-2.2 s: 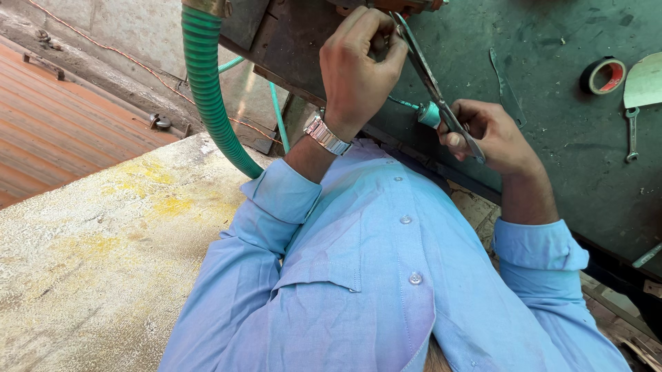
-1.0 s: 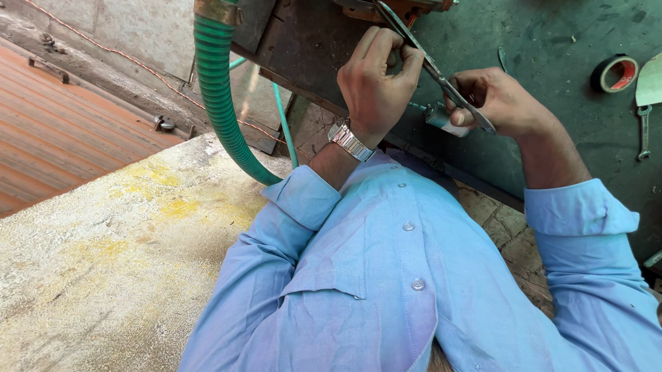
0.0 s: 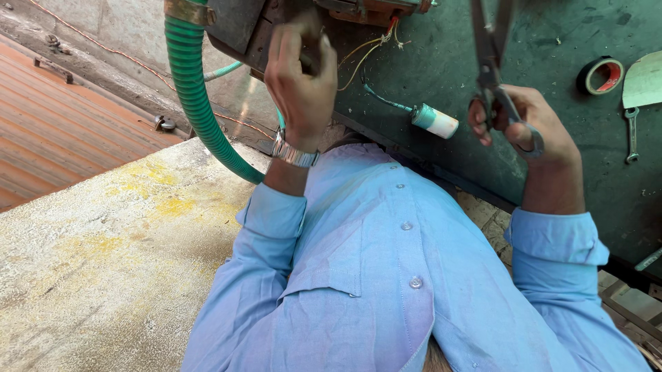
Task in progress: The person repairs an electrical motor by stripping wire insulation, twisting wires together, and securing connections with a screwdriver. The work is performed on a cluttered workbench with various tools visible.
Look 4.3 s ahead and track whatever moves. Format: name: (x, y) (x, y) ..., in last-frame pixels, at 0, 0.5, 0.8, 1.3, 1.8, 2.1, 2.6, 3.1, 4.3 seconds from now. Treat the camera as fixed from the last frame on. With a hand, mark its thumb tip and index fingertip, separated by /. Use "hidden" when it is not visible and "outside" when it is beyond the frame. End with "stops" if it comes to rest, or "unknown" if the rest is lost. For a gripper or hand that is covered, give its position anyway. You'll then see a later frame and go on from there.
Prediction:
large metal scissors: (490, 79) (495, 89) (491, 90) (445, 8) (474, 3) (472, 5) (492, 26) (432, 44) (431, 40)
bunch of thin motor lead wires: (381, 41) (384, 40) (386, 39) (397, 32) (410, 28) (411, 26) (407, 17) (400, 23) hidden
left hand: (325, 36)/(314, 30) (385, 80)/(383, 59) (397, 53)/(382, 45) (393, 50)/(396, 37) (402, 35)/(402, 21) (405, 31)/(404, 21) (401, 27)/(398, 19) (382, 37)/(393, 18) (382, 43)/(388, 27)
right hand: (520, 136)/(478, 120) (512, 147)/(484, 128) (485, 150)/(479, 129) (404, 37)/(429, 36) (430, 24)/(445, 26) (426, 22)/(442, 26) (434, 63)/(464, 59) (421, 77)/(461, 67) (430, 76)/(468, 63)

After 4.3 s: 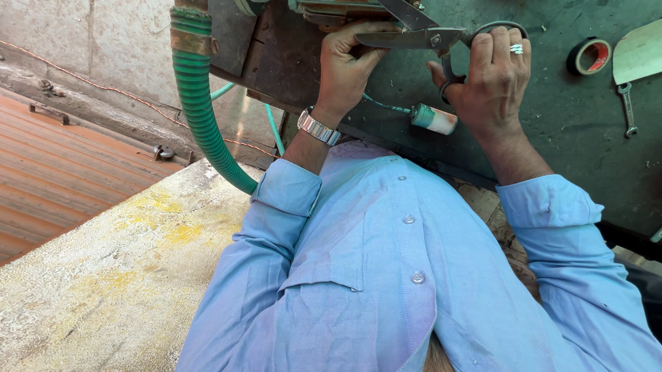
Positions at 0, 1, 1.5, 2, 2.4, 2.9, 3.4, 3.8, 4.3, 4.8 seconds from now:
large metal scissors: (437, 39) (439, 39) (438, 44) (440, 45) (440, 45) (439, 45) (438, 44) (446, 40) (443, 34) (559, 97)
left hand: (390, 46)/(395, 30) (393, 44)/(397, 35) (392, 44)/(396, 33) (390, 46)/(396, 32) (394, 46)/(397, 33) (394, 46)/(396, 31) (394, 45)/(394, 32) (391, 38)/(393, 23) (394, 39)/(397, 23) (406, 49)/(381, 59)
right hand: (439, 73)/(475, 57) (438, 85)/(477, 66) (431, 91)/(480, 70) (434, 94)/(484, 69) (429, 93)/(481, 66) (425, 93)/(479, 61) (424, 97)/(478, 63) (432, 83)/(483, 63) (438, 67)/(482, 50) (530, 136)/(557, 133)

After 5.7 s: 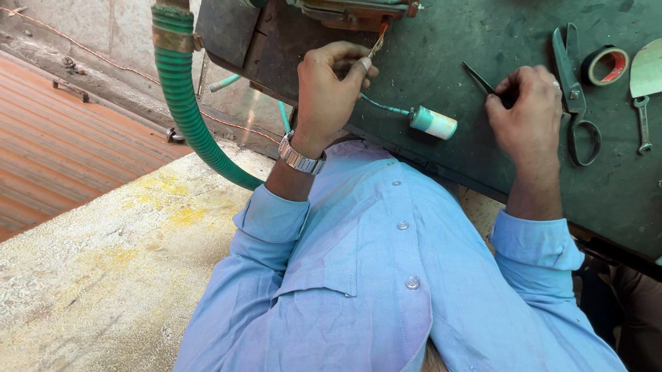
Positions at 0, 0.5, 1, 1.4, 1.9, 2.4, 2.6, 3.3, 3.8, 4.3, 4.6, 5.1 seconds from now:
flat dark knife blade: (487, 87) (388, 60) (389, 57) (385, 55) (383, 56) (378, 61) (388, 47) (379, 51) (375, 61) (387, 52) (385, 56) (383, 61)
left hand: (366, 60)/(370, 52) (372, 62)/(377, 58) (375, 63)/(379, 58) (374, 63)/(378, 58) (374, 61)/(377, 55) (371, 63)/(378, 60) stops
right hand: (493, 94)/(505, 93) (387, 61)/(389, 61) (386, 55)/(393, 61) (385, 56)/(391, 62) (381, 54)/(389, 64) (382, 61)/(387, 66) (392, 51)/(390, 48) (382, 53)/(386, 59) (382, 64)/(386, 69) (393, 55)/(395, 53) (392, 60)/(391, 58) (387, 62)/(389, 64)

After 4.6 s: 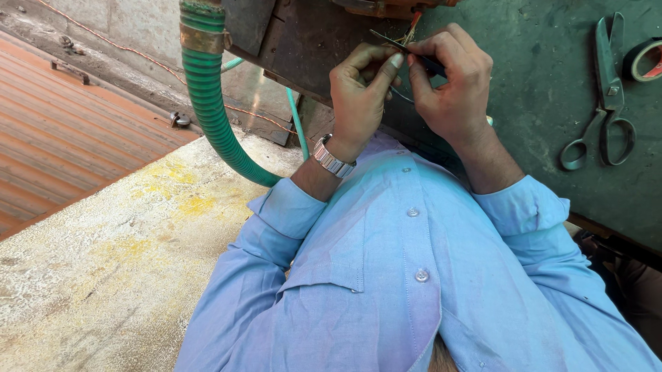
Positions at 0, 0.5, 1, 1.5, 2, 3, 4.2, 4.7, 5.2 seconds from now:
flat dark knife blade: (409, 52) (406, 57) (408, 55) (403, 56) (409, 49) hidden (420, 47) (413, 49) (444, 42)
left hand: (398, 58)/(400, 55) (398, 62)/(401, 58) (397, 61)/(399, 57) (396, 58)/(400, 56) (398, 59)/(401, 55) (398, 69)/(401, 64) (408, 58)/(409, 52) (405, 56)/(405, 51) (409, 56)/(412, 49)
right hand: (417, 57)/(417, 56) (411, 60)/(414, 62) (416, 58)/(419, 62) (411, 63)/(414, 64) (418, 54)/(419, 56) (440, 65)/(442, 64) (425, 50)/(431, 78) (418, 55)/(431, 76) (416, 58)/(426, 61)

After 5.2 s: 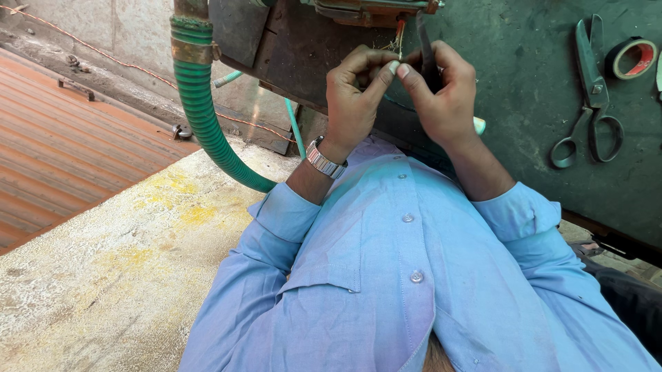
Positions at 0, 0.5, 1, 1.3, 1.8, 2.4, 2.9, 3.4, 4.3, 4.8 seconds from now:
flat dark knife blade: (427, 52) (440, 48) (423, 60) (430, 53) (423, 56) (430, 41) (433, 34) (435, 38) (411, 45) (439, 49)
bunch of thin motor lead wires: (397, 48) (401, 47) (396, 42) (398, 42) (394, 41) (407, 41) (405, 54) (402, 51) (393, 56) (393, 69)
left hand: (395, 67)/(397, 59) (396, 66)/(401, 58) (397, 56)/(400, 54) (398, 54)/(400, 51) (397, 52)/(398, 51) (404, 54)/(402, 34) (403, 67)/(392, 53) (404, 58)/(392, 53) (392, 68)/(386, 70) (379, 89)/(377, 97)
right hand: (401, 68)/(412, 71) (407, 68)/(410, 70) (400, 67)/(409, 69) (403, 65)/(408, 68) (402, 67)/(410, 68) (416, 43)/(426, 47) (411, 45)/(416, 49) (410, 51)/(412, 55) (398, 67)/(394, 68) (420, 60)/(417, 61)

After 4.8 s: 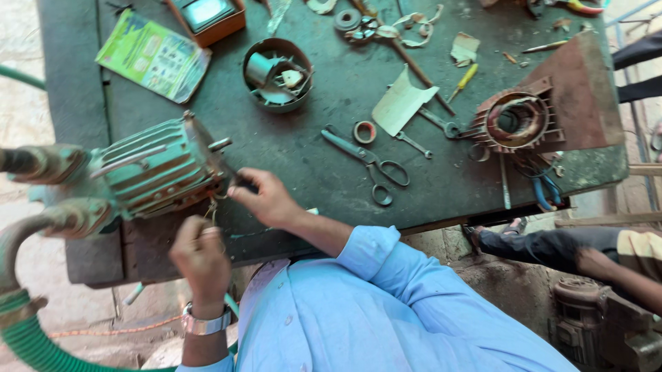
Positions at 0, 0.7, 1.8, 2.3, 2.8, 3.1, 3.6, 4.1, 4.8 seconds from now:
flat dark knife blade: (238, 179) (228, 195) (220, 188) (221, 189) (229, 177) (226, 178) (217, 199) (255, 170) (265, 187)
bunch of thin motor lead wires: (212, 210) (210, 204) (208, 206) (203, 203) (195, 205) stops
left hand: (210, 228)/(214, 233) (216, 212)/(215, 210) (211, 213)/(204, 213) (174, 228)/(167, 229) (173, 215)/(168, 216) (169, 218)/(165, 218) (186, 208)/(184, 206) (180, 217)/(175, 204) (182, 213)/(181, 215)
right hand: (228, 193)/(231, 192) (225, 210)/(228, 206) (223, 202)/(226, 202) (225, 202)/(228, 202) (231, 189)/(234, 189) (228, 190)/(232, 191) (216, 208)/(223, 206) (260, 169)/(261, 163) (213, 212)/(213, 207)

